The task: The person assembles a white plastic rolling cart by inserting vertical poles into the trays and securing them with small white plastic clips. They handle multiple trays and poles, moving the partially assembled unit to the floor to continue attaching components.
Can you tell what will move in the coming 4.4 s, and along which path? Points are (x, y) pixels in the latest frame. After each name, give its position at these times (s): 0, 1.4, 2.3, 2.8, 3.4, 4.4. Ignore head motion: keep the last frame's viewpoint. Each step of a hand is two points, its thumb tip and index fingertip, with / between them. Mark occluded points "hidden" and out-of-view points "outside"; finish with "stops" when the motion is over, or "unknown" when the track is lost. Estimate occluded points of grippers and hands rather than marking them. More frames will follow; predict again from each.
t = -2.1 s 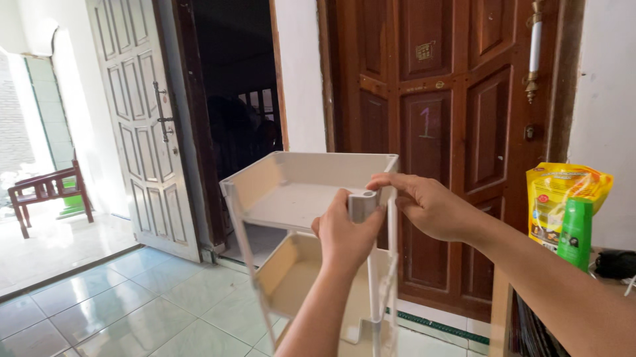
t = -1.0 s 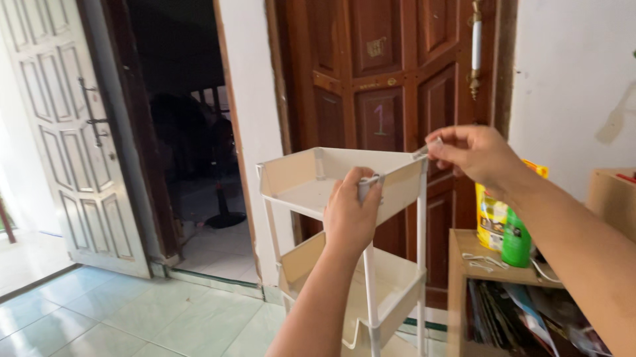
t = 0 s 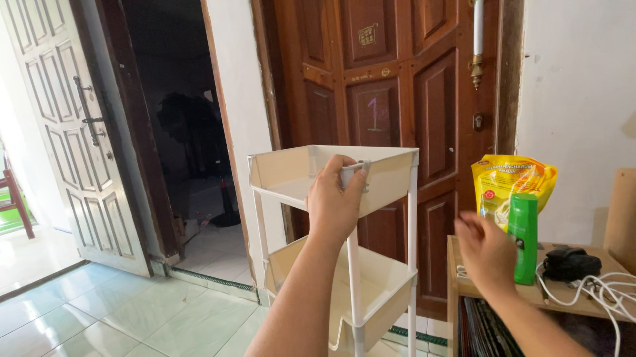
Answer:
white plastic rolling cart: (343, 288) (336, 281) (337, 286) (324, 291) (326, 290) (331, 298)
white plastic cart tray: (328, 178) (316, 177) (318, 182) (302, 184) (309, 184) (322, 182)
small white plastic clip: (356, 166) (439, 176) hidden hidden hidden hidden
small white plastic clip: hidden hidden (361, 169) (356, 173) (429, 162) hidden
left hand: (361, 174)/(354, 169) (366, 177)/(355, 170) (369, 181)/(351, 174) (362, 191)/(343, 181) (359, 196)/(343, 174) (404, 186)/(382, 156)
right hand: (457, 224)/(463, 217) (448, 169)/(447, 175) (441, 187)/(440, 176) (360, 174)/(358, 174) (444, 150)/(444, 156) (469, 215)/(475, 216)

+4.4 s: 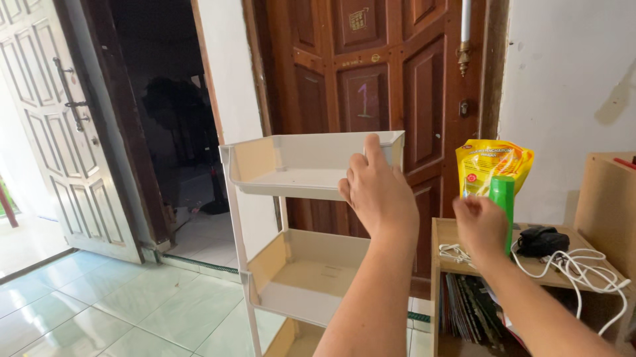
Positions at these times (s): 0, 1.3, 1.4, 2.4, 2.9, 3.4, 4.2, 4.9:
white plastic rolling cart: (318, 283) (290, 304) (287, 306) (320, 294) (324, 307) (251, 323) (289, 301) (277, 301)
white plastic cart tray: (310, 167) (269, 186) (272, 187) (315, 177) (318, 181) (246, 195) (282, 181) (279, 181)
left hand: (393, 170)/(371, 140) (283, 230)/(271, 215) (272, 233)/(261, 215) (295, 228)/(284, 233) (260, 234)/(253, 224) (335, 242)/(321, 231) (283, 227)/(277, 229) (278, 230)/(272, 234)
right hand: (457, 201)/(463, 203) (279, 173)/(299, 181) (293, 173)/(306, 178) (263, 173)/(296, 186) (316, 164)/(328, 152) (290, 188)/(309, 183) (260, 181)/(282, 193) (248, 177)/(268, 190)

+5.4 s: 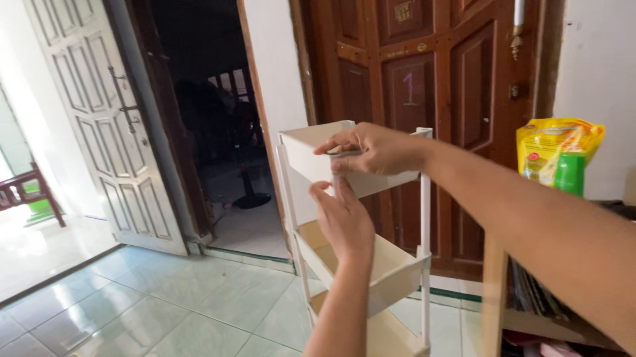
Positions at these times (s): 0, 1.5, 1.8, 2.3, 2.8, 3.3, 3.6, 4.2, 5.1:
white plastic rolling cart: (363, 268) (382, 271) (378, 250) (361, 237) (346, 217) (351, 210) (375, 257) (368, 266) (380, 218)
white plastic cart tray: (353, 159) (374, 164) (366, 142) (368, 110) (366, 102) (365, 105) (361, 149) (361, 126) outside
white plastic pole: (425, 211) (425, 211) (425, 211) (425, 211) (425, 211) (425, 211) (425, 211) (426, 174) (428, 136)
left hand: (342, 180)/(333, 187) (334, 185)/(340, 196) (331, 189)/(329, 194) (358, 256)/(390, 243) (356, 256)/(378, 244) (350, 247)/(359, 234) (429, 286)/(415, 276) (451, 225)/(448, 244) (438, 196)/(426, 207)
right hand: (330, 168)/(316, 154) (318, 164)/(342, 173) (315, 176)/(338, 177) (343, 169)/(365, 178) (341, 150)/(359, 164) (373, 129)/(384, 141) (466, 147)/(442, 163) (423, 167)/(446, 170) (446, 21)/(476, 40)

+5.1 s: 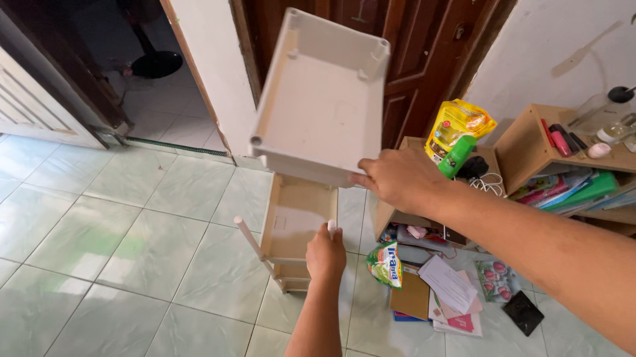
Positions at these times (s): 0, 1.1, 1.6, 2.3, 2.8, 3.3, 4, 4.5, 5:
white plastic rolling cart: (300, 220) (265, 231) stops
white plastic cart tray: (323, 99) (372, 212) (341, 283) outside outside (192, 292) (219, 284) (209, 294) (209, 294)
white plastic pole: (331, 234) (239, 273) (239, 273) (239, 273) (239, 273) (239, 273) (239, 273) (239, 273) (253, 253)
left hand: (337, 231)/(330, 231) (317, 277)/(320, 275) (291, 336)/(294, 331) outside outside (157, 340)/(166, 337) (190, 307)/(196, 304) (171, 272)/(182, 264) (177, 217)/(198, 205)
right hand: (353, 178)/(373, 178) (372, 282)/(385, 269) (364, 355)/(375, 346) outside outside (220, 323)/(227, 312) (238, 312)/(241, 298) (194, 276)/(193, 267) (208, 209)/(217, 206)

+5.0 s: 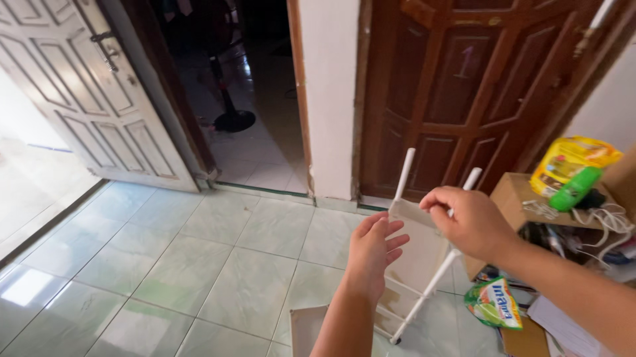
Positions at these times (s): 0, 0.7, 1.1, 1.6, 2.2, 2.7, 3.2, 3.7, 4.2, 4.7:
white plastic rolling cart: (415, 253) (411, 235) (397, 230) (399, 231) (408, 222) (413, 210) (412, 224) (427, 251) (422, 265) (435, 274)
white plastic pole: (445, 260) (412, 269) (407, 253) (435, 254) (437, 259) (422, 227) (418, 182) (446, 168) (437, 167) (447, 173)
left hand: (383, 223)/(387, 216) (409, 284)/(400, 265) (417, 283)/(398, 262) (414, 277)/(409, 269) (419, 275)/(416, 271) (412, 253)/(408, 246) (423, 236)/(404, 214) (442, 233)/(420, 209) (441, 228)/(412, 215) (457, 215)/(439, 216)
right hand: (432, 210)/(429, 210) (423, 271)/(422, 269) (408, 254)/(408, 258) (421, 239)/(426, 257) (423, 244)/(427, 261) (410, 218)/(415, 232) (415, 200)/(411, 205) (442, 175)/(431, 187) (444, 162)/(433, 179) (450, 160)/(442, 168)

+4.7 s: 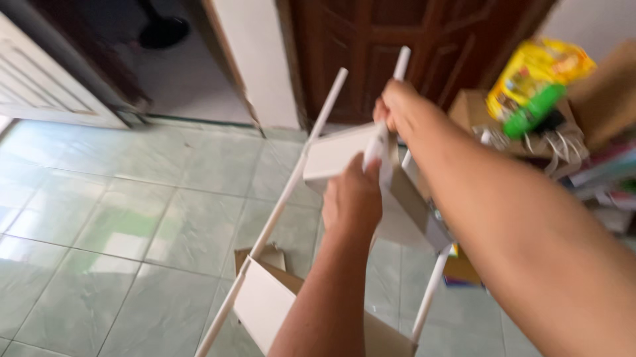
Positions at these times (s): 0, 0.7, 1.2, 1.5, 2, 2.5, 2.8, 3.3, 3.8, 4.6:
white plastic rolling cart: (363, 218) (344, 185) (368, 211) (382, 202) (362, 206) (332, 176) (332, 176) (327, 182) (347, 177) (347, 177)
white plastic pole: (392, 94) (358, 37) (345, 65) (361, 64) (384, 30) (393, 174) (392, 197) (366, 201) (287, 247) (257, 275)
left hand: (372, 155)/(357, 156) (370, 144)/(357, 138) (382, 145)/(374, 150) (383, 147)/(371, 153) (399, 219)/(386, 215) (356, 196)/(357, 197) (339, 210)/(339, 210) (334, 226)/(330, 214) (261, 254)/(261, 252) (255, 286)/(258, 282)
right hand: (392, 77)/(382, 89) (360, 46)/(352, 85) (346, 60)/(347, 100) (348, 54)/(350, 94) (378, 41)/(383, 59) (390, 186)/(387, 192) (387, 207)/(392, 219) (363, 212)/(358, 211) (288, 259)/(285, 262) (282, 279)/(286, 275)

